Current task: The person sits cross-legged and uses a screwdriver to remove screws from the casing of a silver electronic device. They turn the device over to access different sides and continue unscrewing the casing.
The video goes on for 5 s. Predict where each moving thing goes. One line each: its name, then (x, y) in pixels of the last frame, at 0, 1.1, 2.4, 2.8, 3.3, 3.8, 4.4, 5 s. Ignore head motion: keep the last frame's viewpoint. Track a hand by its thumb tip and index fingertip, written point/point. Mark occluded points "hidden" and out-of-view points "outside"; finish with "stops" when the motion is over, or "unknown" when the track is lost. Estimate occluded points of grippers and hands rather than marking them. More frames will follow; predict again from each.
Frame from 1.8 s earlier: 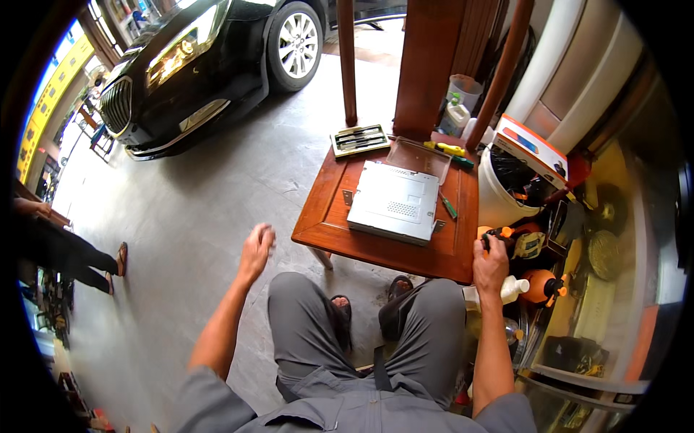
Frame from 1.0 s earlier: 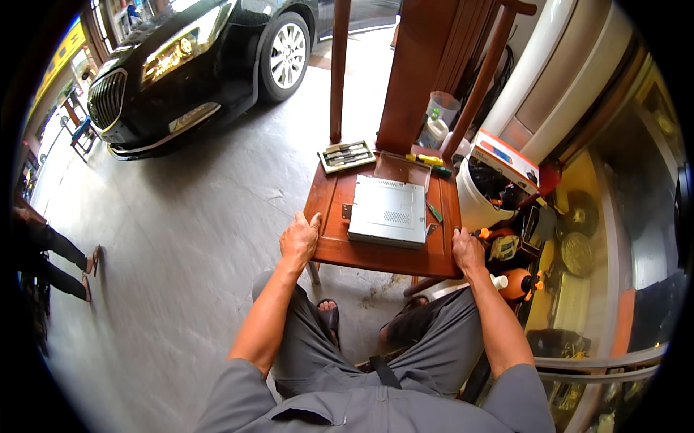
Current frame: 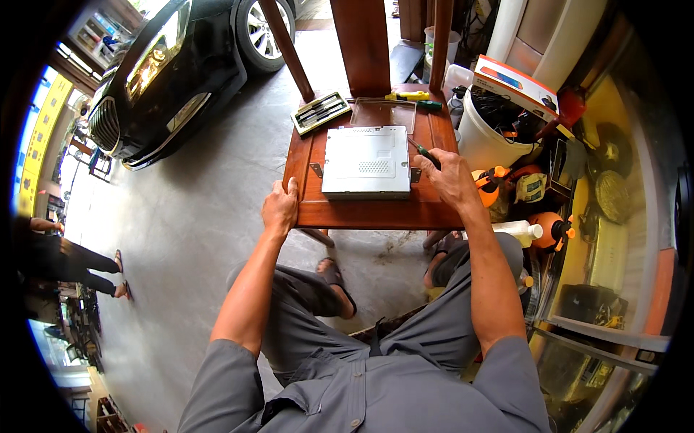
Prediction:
silver metal electronic device: (367, 161) (365, 162) (352, 164) (347, 159) (347, 151) (352, 171) (355, 187) (354, 194)
black screwdriver with green cap: (425, 154) (408, 157) (414, 155) (419, 168) hidden hidden hidden hidden
left hand: (293, 178)/(284, 189) (327, 131)/(328, 149) (321, 148)/(325, 144) (319, 154)/(319, 132) (323, 168)/(309, 131) (327, 197)/(313, 156) (321, 213)/(311, 196) (318, 220)/(311, 207)
right hand: (416, 157)/(428, 163) (395, 160)/(409, 170) (395, 172)/(404, 169) (394, 186)/(396, 165) (397, 183)/(397, 155) (407, 186)/(398, 151) (413, 211)/(400, 175) (412, 220)/(400, 185)

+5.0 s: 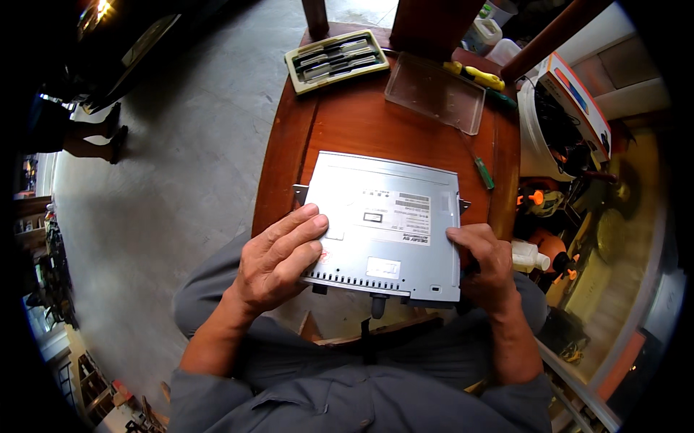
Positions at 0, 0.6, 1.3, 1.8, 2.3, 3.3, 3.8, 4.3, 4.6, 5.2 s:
silver metal electronic device: (382, 226) (384, 233) (384, 219) (389, 179) (396, 190) (392, 200) (393, 219) (399, 220) (390, 221) (377, 216)
left hand: (318, 249)/(312, 245) (326, 262)/(325, 255) (332, 241)/(319, 215) (356, 209)/(313, 115) (361, 217)/(322, 127) (359, 218)/(322, 138) (323, 157)/(335, 159) (328, 170)/(341, 163) (347, 192)/(346, 173) (322, 161)/(342, 159)
right hand: (444, 259)/(453, 231) (448, 262)/(450, 244) (449, 249)/(450, 217) (436, 222)/(448, 188) (447, 229)/(451, 184) (450, 225)/(452, 187) (459, 169)/(447, 193) (462, 153)/(442, 183) (444, 154)/(438, 190) (437, 170)/(421, 179)

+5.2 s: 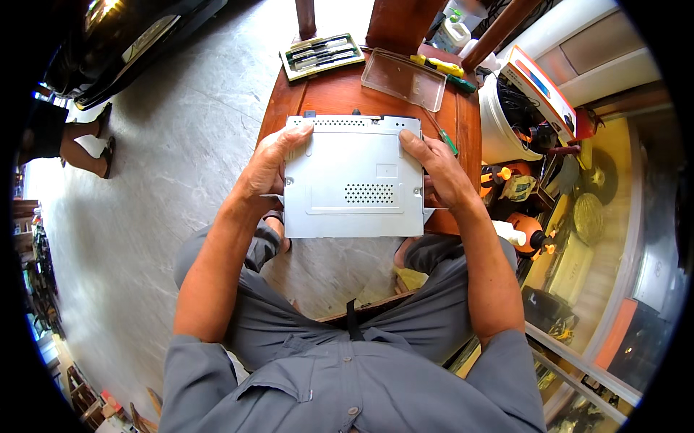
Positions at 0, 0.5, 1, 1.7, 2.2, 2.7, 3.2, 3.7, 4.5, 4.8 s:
silver metal electronic device: (355, 176) (365, 164) (367, 145) (329, 135) (327, 146) (331, 155) stops
black screwdriver with green cap: hidden hidden hidden hidden (451, 128) (424, 136) (410, 142) (411, 142) stops
left hand: (309, 125)/(324, 132) (280, 105)/(325, 123) (242, 145)/(310, 135) (302, 150)/(307, 136) (294, 151)/(298, 142) (298, 154)/(302, 152) (299, 156)/(300, 157) (300, 157)/(300, 156) (302, 154)/(302, 154) (304, 153)/(302, 153)
right hand: (403, 133)/(393, 150) (430, 130)/(405, 136) (437, 129)/(415, 135) (400, 147)/(393, 150) (444, 130)/(436, 125) (428, 126)/(429, 117) (405, 141)/(411, 129) (405, 141)/(413, 128) (410, 149)/(412, 122) (410, 148)/(416, 129)

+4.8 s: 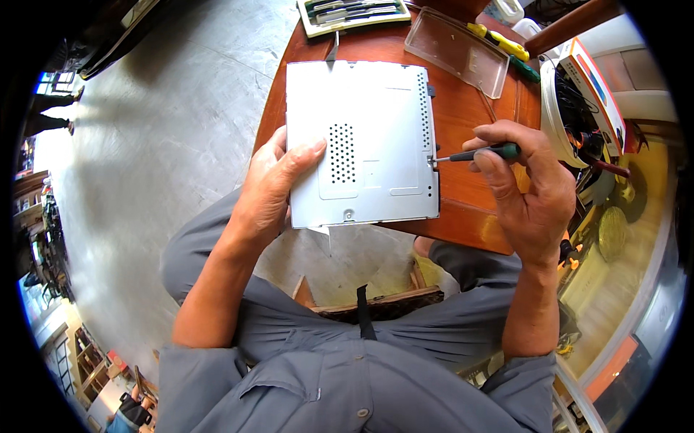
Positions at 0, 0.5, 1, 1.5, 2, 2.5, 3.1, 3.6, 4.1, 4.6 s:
silver metal electronic device: (362, 144) (362, 143) (367, 141) (369, 134) stops
black screwdriver with green cap: (476, 155) (474, 157) (414, 227) (397, 216) (392, 222) (383, 206) stops
left hand: (323, 139)/(322, 131) (327, 144)/(321, 132) (334, 144)/(321, 128) (333, 142)/(326, 125) (333, 140)/(326, 124) (336, 140)/(324, 119) (337, 134)/(329, 116) (337, 132)/(329, 117) (339, 139)/(327, 121) (335, 135)/(329, 120)
right hand: (472, 156)/(483, 131) (469, 159)/(484, 137) (413, 238)/(425, 204) (388, 226)/(404, 198) (383, 222)/(405, 210) (372, 197)/(429, 199) (367, 191)/(416, 196) (363, 192)/(413, 200) (369, 196)/(412, 210) (365, 196)/(408, 211)

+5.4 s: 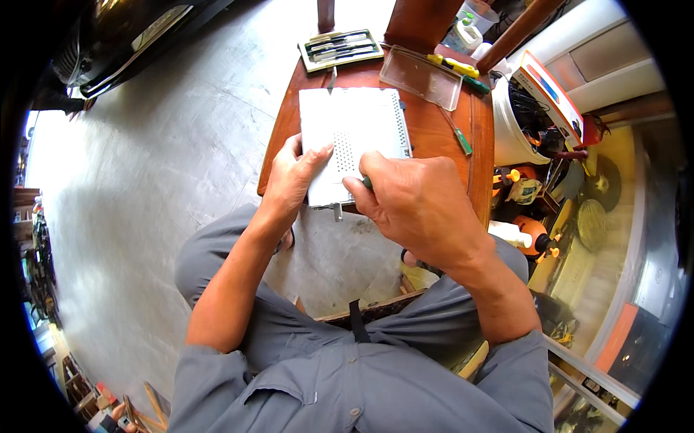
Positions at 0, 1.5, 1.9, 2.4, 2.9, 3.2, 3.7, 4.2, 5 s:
right hand: (349, 184)/(378, 183) (359, 166)/(362, 158) (364, 166)/(362, 159) (367, 170)/(365, 157) (378, 169)/(367, 155) (365, 169)/(348, 152) (365, 176)/(354, 160) (364, 171)/(365, 158) (359, 173)/(361, 159)

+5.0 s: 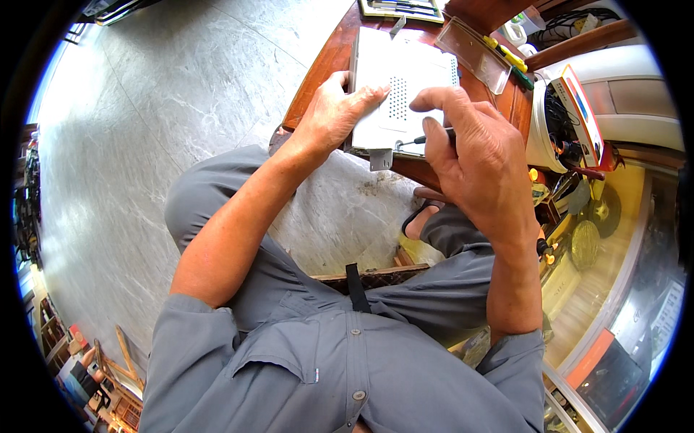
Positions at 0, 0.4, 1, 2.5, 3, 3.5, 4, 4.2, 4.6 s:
right hand: (421, 123)/(427, 108) (426, 129)/(422, 110) (413, 130)/(421, 107) (437, 125)/(434, 110) (430, 130)/(429, 108) (426, 125)/(424, 105) (428, 127)/(428, 112) (433, 123)/(427, 108) (425, 126)/(430, 112)

